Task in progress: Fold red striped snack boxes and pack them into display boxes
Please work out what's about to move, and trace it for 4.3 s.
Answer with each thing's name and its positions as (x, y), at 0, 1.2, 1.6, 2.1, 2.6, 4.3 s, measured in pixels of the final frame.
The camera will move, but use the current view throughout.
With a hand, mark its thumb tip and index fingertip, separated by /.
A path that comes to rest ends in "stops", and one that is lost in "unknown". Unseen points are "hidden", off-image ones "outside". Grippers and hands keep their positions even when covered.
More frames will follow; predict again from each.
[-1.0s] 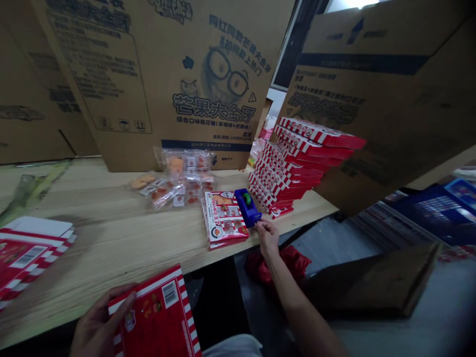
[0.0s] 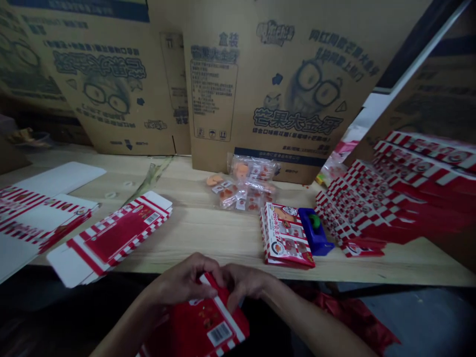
red striped snack box: (201, 322) (169, 266) (159, 277) (166, 281) (168, 283) (215, 285)
clear plastic candy pack: (252, 169) (218, 185) (227, 249) (226, 251) (227, 251) hidden
left hand: (219, 295)/(221, 295) (177, 294)/(177, 245) (175, 294)/(168, 250) (181, 299)/(172, 252) (185, 297)/(175, 254) (201, 279)/(186, 254)
right hand: (224, 320)/(215, 295) (216, 169)/(216, 165) (211, 226)/(204, 224) (207, 240)/(198, 238) (206, 239)/(202, 231) (240, 275)/(248, 264)

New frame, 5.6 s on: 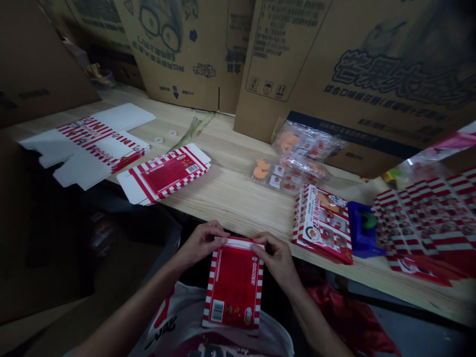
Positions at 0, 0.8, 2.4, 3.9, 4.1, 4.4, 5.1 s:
red striped snack box: (234, 284) (236, 283) (249, 291) (342, 215) (337, 216) stops
red striped snack box: (166, 173) (166, 173) (166, 173) hidden hidden (228, 202) (247, 250)
left hand: (227, 239)/(231, 242) (231, 240)/(232, 242) (255, 248)/(249, 248) unknown
right hand: (254, 244)/(255, 247) (257, 246)/(256, 248) (339, 250)/(338, 254) (362, 250)/(362, 248) (328, 251)/(333, 244) (249, 243)/(251, 216) (263, 241)/(260, 234)

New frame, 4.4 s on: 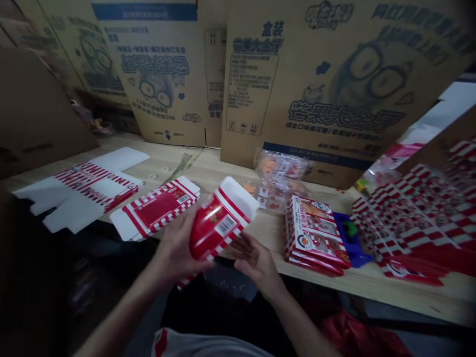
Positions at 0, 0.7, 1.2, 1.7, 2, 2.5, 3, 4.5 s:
red striped snack box: (217, 226) (239, 274) (234, 300) (233, 308) (233, 311) (236, 308) (239, 311) (240, 280)
left hand: (210, 254)/(198, 203) (225, 270)/(228, 270) (220, 261)/(218, 241) (224, 258)/(222, 242) (225, 262)/(222, 260) (227, 257)/(225, 261) (228, 266)/(226, 266) (244, 230)/(238, 227)
right hand: (238, 263)/(240, 237) (254, 262)/(252, 255) (259, 263)/(263, 242) (259, 262)/(259, 245) (259, 265)/(256, 263) (254, 261)/(259, 259) (259, 273)/(258, 271) (382, 273)/(376, 279)

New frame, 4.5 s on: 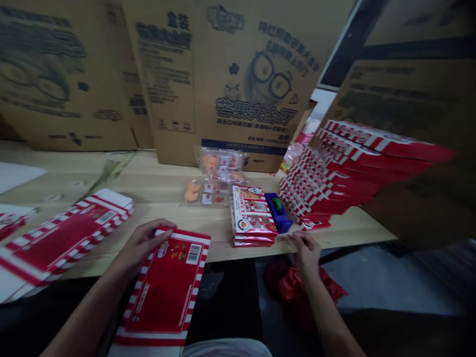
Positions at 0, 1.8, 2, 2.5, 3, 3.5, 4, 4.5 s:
red striped snack box: (167, 288) (149, 262) (151, 260) (115, 268) (114, 281) (118, 273) (180, 317) (180, 323)
clear plastic candy pack: (207, 193) (205, 196) (204, 199) (191, 223) (185, 224) hidden hidden hidden
left hand: (176, 232)/(174, 231) (145, 296)/(151, 236) (150, 290)/(162, 234) (141, 275)/(118, 240) (141, 286)/(121, 250) (150, 276)/(115, 248) (158, 285)/(160, 259) (168, 272)/(158, 281)
right hand: (294, 230)/(293, 236) (183, 179)/(185, 177) (185, 182)/(186, 183) (165, 214)/(156, 217) (189, 197)/(189, 199) (164, 243)/(182, 236) (204, 265)/(206, 249) (198, 263)/(207, 261)

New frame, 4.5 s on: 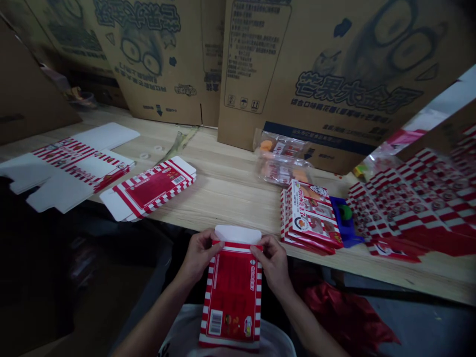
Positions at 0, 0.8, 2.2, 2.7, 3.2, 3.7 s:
red striped snack box: (233, 291) (229, 292) (241, 269) (243, 265) (247, 272) (244, 300)
left hand: (226, 244)/(216, 248) (218, 240)/(219, 243) (230, 246)/(226, 239) (230, 246)/(225, 238) (237, 247)/(232, 242) (249, 254)/(244, 255)
right hand: (252, 246)/(259, 247) (244, 240)/(247, 245) (369, 235)/(366, 238) (363, 233)/(360, 236) (372, 252)/(366, 256) (255, 262)/(261, 257)

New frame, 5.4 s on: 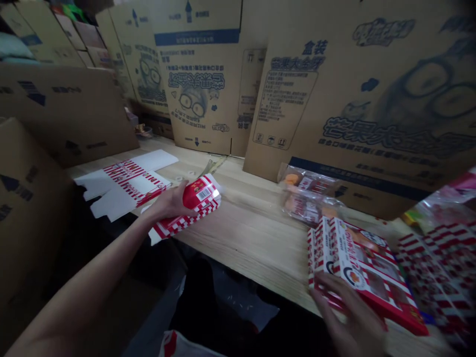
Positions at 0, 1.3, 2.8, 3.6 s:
red striped snack box: (190, 198) (249, 285) (244, 335) (245, 339)
left hand: (197, 213)/(190, 185) (242, 255)/(241, 258) (239, 272)/(238, 264) (243, 278)/(240, 278)

